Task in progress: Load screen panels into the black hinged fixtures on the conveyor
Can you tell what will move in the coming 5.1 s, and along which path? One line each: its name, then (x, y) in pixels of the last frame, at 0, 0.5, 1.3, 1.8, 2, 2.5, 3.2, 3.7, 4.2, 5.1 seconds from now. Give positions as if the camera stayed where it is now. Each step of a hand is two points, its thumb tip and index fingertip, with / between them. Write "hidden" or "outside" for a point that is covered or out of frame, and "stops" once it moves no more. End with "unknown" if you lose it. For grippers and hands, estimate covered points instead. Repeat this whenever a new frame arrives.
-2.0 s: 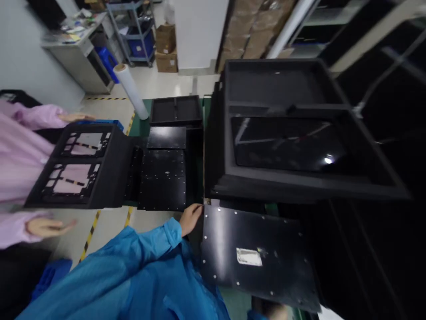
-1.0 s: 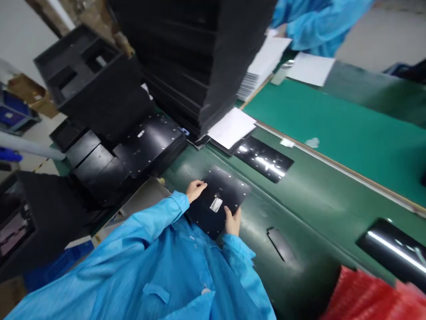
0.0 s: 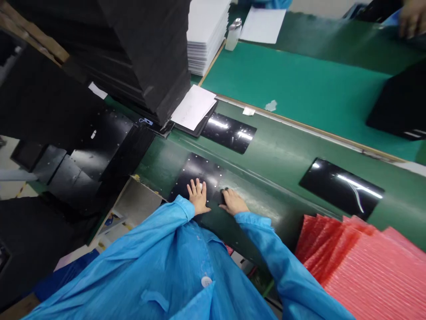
black hinged fixture with large label: (198, 182) (186, 179) (186, 179) (186, 179) (186, 179) (186, 179) (182, 176) (181, 182) (180, 178) (184, 179)
glossy black screen panel: hidden (198, 186) (71, 136) outside hidden hidden hidden hidden hidden hidden
glossy black screen panel: (228, 132) (228, 132) (228, 133) (214, 155) (209, 163) (196, 185) stops
small flat pry tool: (223, 196) (235, 201) stops
left hand: (209, 212)/(204, 184) (161, 164)/(157, 155) (63, 170)/(74, 175) outside unknown
right hand: (221, 205)/(221, 195) (204, 206)/(208, 195) (228, 146)/(243, 144) unknown

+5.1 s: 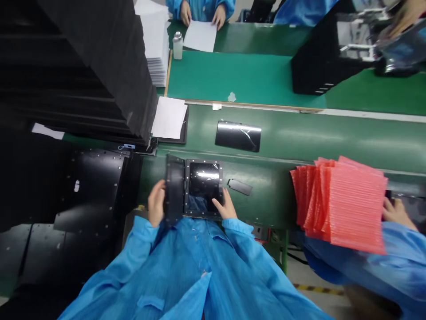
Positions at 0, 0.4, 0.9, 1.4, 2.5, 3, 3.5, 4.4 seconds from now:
black hinged fixture with large label: (193, 188) (206, 190) (206, 182) hidden hidden hidden hidden hidden
black hinged fixture with small label: (90, 191) (90, 191) (95, 189) (195, 192) (206, 183) (203, 187) (192, 189) (203, 186)
left hand: (166, 188)/(165, 181) (210, 224)/(208, 217) (79, 178)/(60, 176) (169, 185)/(172, 184) (226, 196)/(216, 179) (196, 197)/(186, 173) (174, 197)/(172, 178) (191, 200)/(189, 178)
right hand: (211, 197)/(217, 187) (216, 185)/(213, 183) (165, 192)/(165, 186) unknown

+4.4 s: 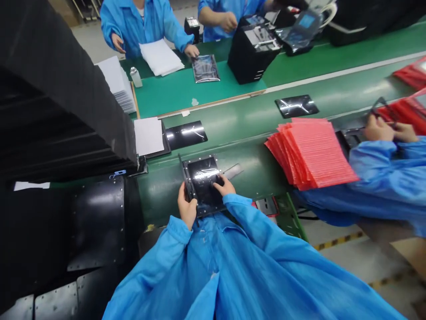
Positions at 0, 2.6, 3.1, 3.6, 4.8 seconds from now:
black hinged fixture with small label: (201, 185) (192, 191) (192, 190) (190, 186) (195, 190)
glossy black screen panel: (186, 135) (217, 195) (209, 188) (208, 184) (209, 187)
left hand: (195, 200)/(186, 181) (175, 226)/(177, 225) (200, 223)/(192, 210) (200, 209)/(191, 196) (215, 212)/(221, 205)
right hand: (213, 183)/(217, 174) (220, 165)/(220, 167) (217, 172)/(217, 168) (225, 204)/(228, 198) (214, 163)/(207, 161)

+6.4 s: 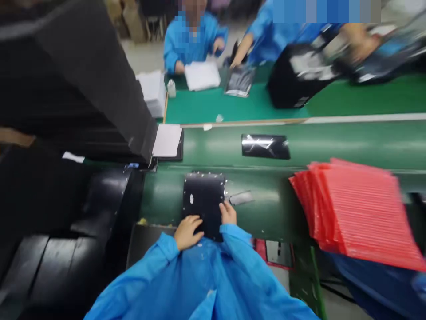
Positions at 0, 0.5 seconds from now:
left hand: (201, 237)/(204, 225) (194, 239)/(184, 220)
right hand: (218, 204)/(216, 202) (230, 204)/(226, 201)

